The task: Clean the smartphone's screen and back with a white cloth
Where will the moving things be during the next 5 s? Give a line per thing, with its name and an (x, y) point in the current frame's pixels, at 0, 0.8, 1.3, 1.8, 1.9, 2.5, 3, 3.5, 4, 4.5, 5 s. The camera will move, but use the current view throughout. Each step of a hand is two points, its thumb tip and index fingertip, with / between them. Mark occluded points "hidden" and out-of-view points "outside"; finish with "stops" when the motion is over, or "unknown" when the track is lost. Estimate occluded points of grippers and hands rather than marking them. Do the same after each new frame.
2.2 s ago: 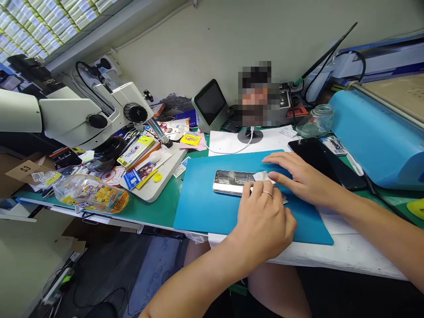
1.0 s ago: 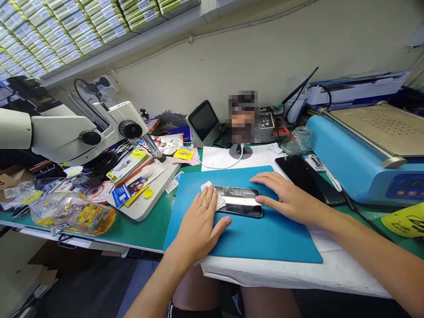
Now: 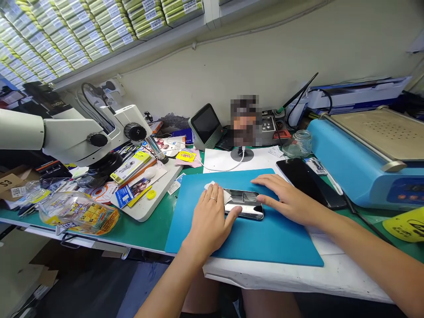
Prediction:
white cleaning cloth: (217, 192) (241, 201) (250, 196) (254, 195) (253, 199) (248, 209) (221, 211) (214, 194) (212, 192) (211, 205) (225, 210)
left hand: (239, 208)/(223, 187) (275, 236)/(249, 200) (284, 227)/(259, 194) (292, 231)/(266, 196) (288, 237)/(264, 200) (282, 253)/(261, 211) (237, 236)/(228, 205) (229, 212)/(219, 190) (231, 207)/(219, 188) (229, 223)/(218, 197) (249, 244)/(234, 207)
right hand: (256, 197)/(247, 183) (258, 220)/(250, 193) (257, 219)/(248, 189) (257, 220)/(247, 179) (258, 223)/(247, 178) (258, 198)/(246, 183) stops

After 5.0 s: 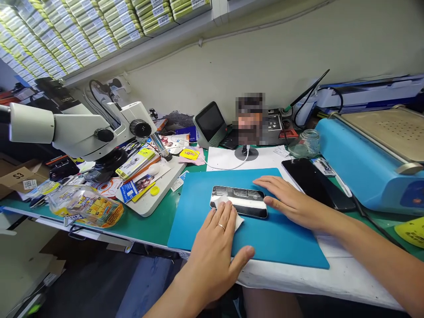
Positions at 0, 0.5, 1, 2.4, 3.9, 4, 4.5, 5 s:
white cleaning cloth: (228, 209) (228, 199) (235, 195) (250, 212) hidden hidden (200, 182) (208, 184)
left hand: (252, 245)/(237, 206) (249, 223)/(236, 194) (260, 223)/(243, 192) (282, 251)/(263, 206) (204, 185)/(207, 190) (208, 186)/(208, 188) (206, 189)/(206, 179) (208, 179)/(209, 182)
right hand: (262, 200)/(249, 185) (261, 200)/(249, 184) (261, 200)/(249, 185) (260, 218)/(252, 179) (257, 219)/(249, 189) (257, 221)/(250, 189) (254, 208)/(248, 187) (244, 194)/(241, 181)

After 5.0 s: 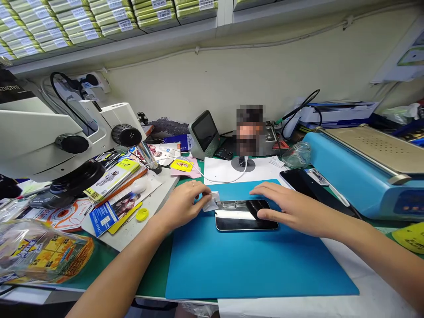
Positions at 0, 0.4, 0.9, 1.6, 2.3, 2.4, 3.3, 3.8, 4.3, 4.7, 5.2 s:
white cleaning cloth: (211, 201) (241, 209) (246, 203) (244, 200) (242, 206) (241, 203) (238, 200) (246, 198) (230, 210) (262, 219) (225, 221)
left hand: (211, 196)/(212, 199) (242, 201)/(247, 205) (245, 207)/(235, 203) (229, 192)/(224, 191) (241, 209)/(236, 203) (237, 204)/(236, 204) (231, 195)/(233, 201) (223, 187)/(229, 186) (215, 181)/(223, 181) (216, 182)/(223, 181) (217, 184)/(223, 189)
right hand: (256, 212)/(246, 196) (239, 211)/(235, 205) (242, 197)/(252, 203) (247, 191)/(245, 193) (245, 198)/(243, 200) (245, 198)/(243, 200) (243, 202)/(241, 188) (249, 200)/(245, 200) (217, 256)/(215, 212) (251, 257)/(245, 214) (216, 264)/(214, 220)

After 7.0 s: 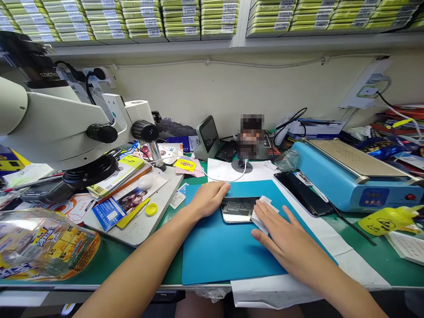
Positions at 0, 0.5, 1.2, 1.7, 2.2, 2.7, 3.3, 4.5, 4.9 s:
white cleaning cloth: (264, 212) (271, 221) (270, 215) (271, 214) (245, 198) (240, 215) (255, 200) (284, 213) (286, 210)
left hand: (229, 183)/(229, 195) (230, 185)/(230, 196) (232, 187)/(229, 199) (233, 186)/(230, 199) (228, 180)/(229, 194) (225, 178)/(228, 194) (227, 179)/(229, 194) (229, 182)/(233, 191) (223, 177)/(230, 180)
right hand: (251, 231)/(249, 206) (255, 247)/(254, 217) (254, 237)/(255, 209) (247, 234)/(257, 208) (217, 222)/(231, 196) (231, 244)/(228, 213) (235, 225)/(242, 197) (284, 220)/(274, 207) (228, 218)/(225, 198)

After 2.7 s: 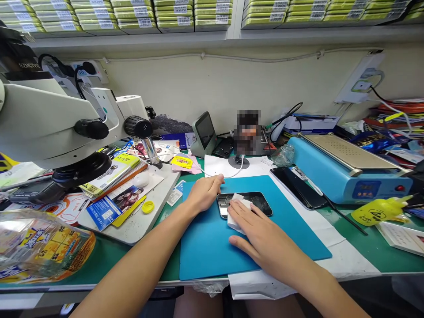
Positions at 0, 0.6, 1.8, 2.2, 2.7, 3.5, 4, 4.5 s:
white cleaning cloth: (237, 210) (252, 195) (280, 206) stops
left hand: (222, 174)/(225, 189) (224, 174)/(227, 190) (226, 178)/(230, 187) (220, 173)/(227, 176) (219, 171)/(226, 178) (220, 172)/(227, 180) (221, 172)/(227, 182) (221, 172)/(227, 186)
right hand: (228, 239)/(226, 209) (232, 220)/(239, 192) (281, 214)/(271, 202) (225, 214)/(222, 194) (216, 223)/(218, 197) (214, 223)/(217, 197) (211, 223)/(219, 200) (211, 225)/(218, 199)

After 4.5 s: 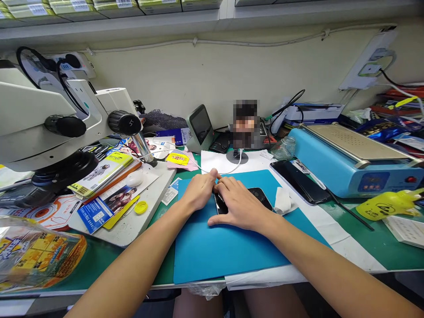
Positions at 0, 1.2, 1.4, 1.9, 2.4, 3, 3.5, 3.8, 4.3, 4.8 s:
white cleaning cloth: (284, 201) (284, 201) (284, 201) (284, 201) (284, 201) (282, 202) (275, 207) (260, 211) (263, 218) (267, 226)
thin black adhesive strip: hidden (250, 185) (250, 181) (248, 173) (248, 173) (250, 181) stops
left hand: (216, 167)/(224, 182) (215, 167)/(223, 188) (216, 168)/(224, 187) (223, 175)/(227, 191) (220, 172)/(228, 190) (221, 173)/(227, 190) (241, 222)/(241, 191) (239, 219)/(241, 192) (237, 221)/(242, 193) (239, 224)/(244, 195)
right hand: (207, 223)/(214, 196) (210, 219)/(212, 197) (220, 201)/(218, 178) (283, 137)/(277, 141) (273, 148)/(272, 158) (279, 201)/(276, 192) (278, 202)/(270, 201) (264, 217)/(254, 205) (262, 250)/(253, 209) (266, 265)/(257, 218)

